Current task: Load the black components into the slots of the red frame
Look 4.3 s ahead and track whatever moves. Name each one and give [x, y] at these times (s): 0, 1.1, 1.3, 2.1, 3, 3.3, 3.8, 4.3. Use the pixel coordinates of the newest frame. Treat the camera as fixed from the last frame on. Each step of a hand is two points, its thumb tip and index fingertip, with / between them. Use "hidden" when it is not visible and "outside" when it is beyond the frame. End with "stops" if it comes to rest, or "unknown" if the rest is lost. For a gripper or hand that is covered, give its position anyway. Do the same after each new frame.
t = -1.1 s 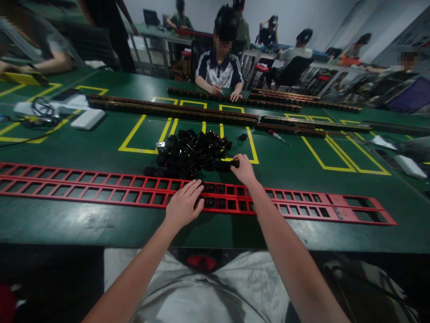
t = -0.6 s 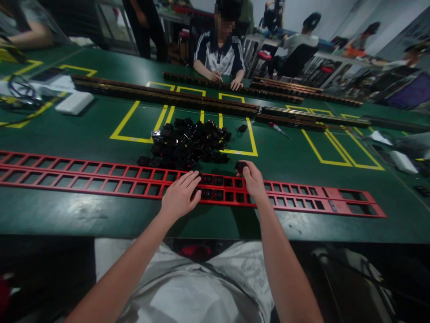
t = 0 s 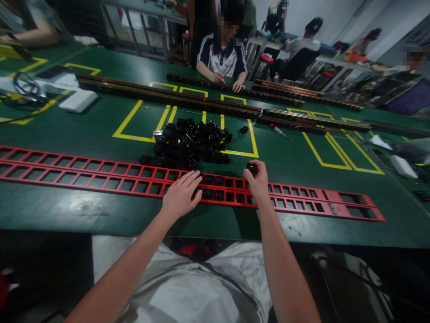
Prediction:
black square component: [253, 169] [241, 180] [239, 183] [232, 182] stops
right hand: [245, 169]/[250, 162] [238, 184]/[239, 174] [239, 187]/[234, 175] [232, 186]/[228, 178] [236, 183]/[231, 177] stops

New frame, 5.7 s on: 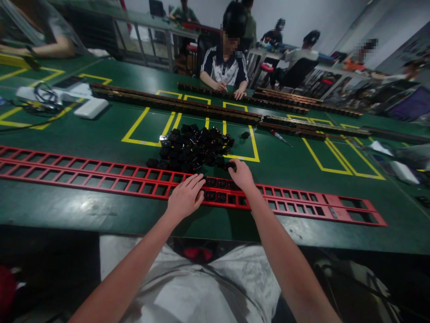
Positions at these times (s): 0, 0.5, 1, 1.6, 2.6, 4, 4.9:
black square component: [230, 166] [254, 174] [241, 191] [237, 198] [237, 199] [232, 187] [232, 187]
left hand: [201, 191]/[206, 181] [201, 191]/[206, 181] [200, 191]/[206, 181] [200, 191]/[205, 181] [200, 191]/[205, 181] [185, 200]/[189, 185] [189, 190]/[191, 175]
right hand: [231, 168]/[229, 161] [246, 182]/[255, 170] [233, 193]/[236, 186] [231, 203]/[233, 194] [233, 204]/[232, 198] [247, 207]/[251, 195] [246, 195]/[252, 181]

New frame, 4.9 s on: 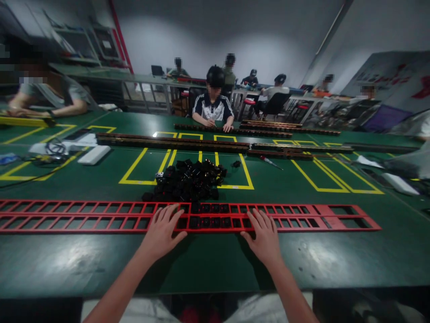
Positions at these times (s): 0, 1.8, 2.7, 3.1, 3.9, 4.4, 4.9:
black square component: hidden hidden hidden hidden [207, 189] [249, 202] [241, 203]
left hand: [183, 228]/[184, 211] [159, 229]/[158, 181] [176, 221]/[182, 214] [172, 219]/[180, 214] stops
right hand: [243, 228]/[247, 211] [243, 228]/[247, 212] [242, 228]/[247, 213] [234, 203]/[230, 197] [208, 193]/[204, 187] [246, 202]/[245, 196] [241, 206]/[238, 199]

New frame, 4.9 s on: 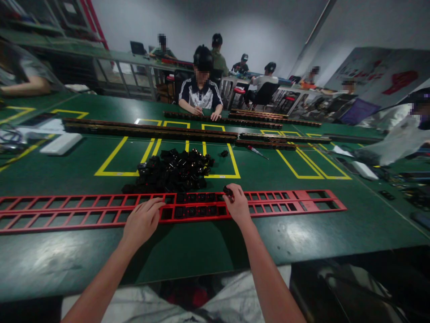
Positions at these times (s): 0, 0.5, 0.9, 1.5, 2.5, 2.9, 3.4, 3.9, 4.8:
right hand: [228, 195]/[225, 188] [230, 194]/[225, 189] [230, 194]/[231, 186] [224, 199]/[220, 191] [220, 199]/[217, 197] [221, 198]/[218, 196] [220, 198]/[218, 195] [199, 193]/[196, 189] [169, 189]/[168, 183]

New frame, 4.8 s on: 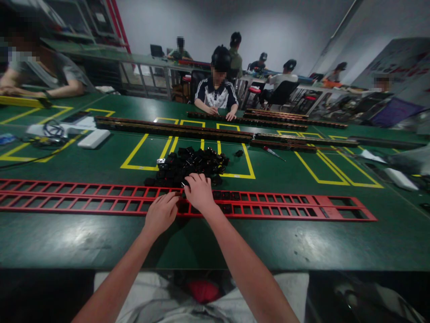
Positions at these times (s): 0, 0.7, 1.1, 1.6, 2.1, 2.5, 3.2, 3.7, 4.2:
black square component: hidden hidden hidden [231, 179] [244, 184] [248, 192] [248, 197] [247, 195] [244, 204]
right hand: [186, 185]/[185, 179] [202, 182]/[202, 178] [200, 170]/[198, 163] [231, 182]/[226, 172] [243, 188]/[242, 179] [248, 195]/[244, 188] [243, 195]/[242, 189] [249, 197]/[241, 185] [244, 204]/[238, 192]

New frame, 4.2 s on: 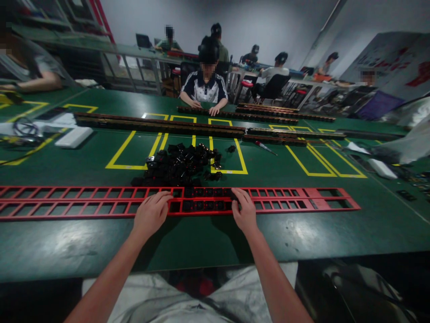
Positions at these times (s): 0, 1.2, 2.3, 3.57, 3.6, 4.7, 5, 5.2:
black square component: [236, 199] [230, 206] stops
right hand: [236, 199]/[230, 188] [230, 208]/[224, 198] [231, 209]/[223, 198] [233, 210]/[224, 198] [233, 210]/[224, 198] [233, 211]/[226, 199] stops

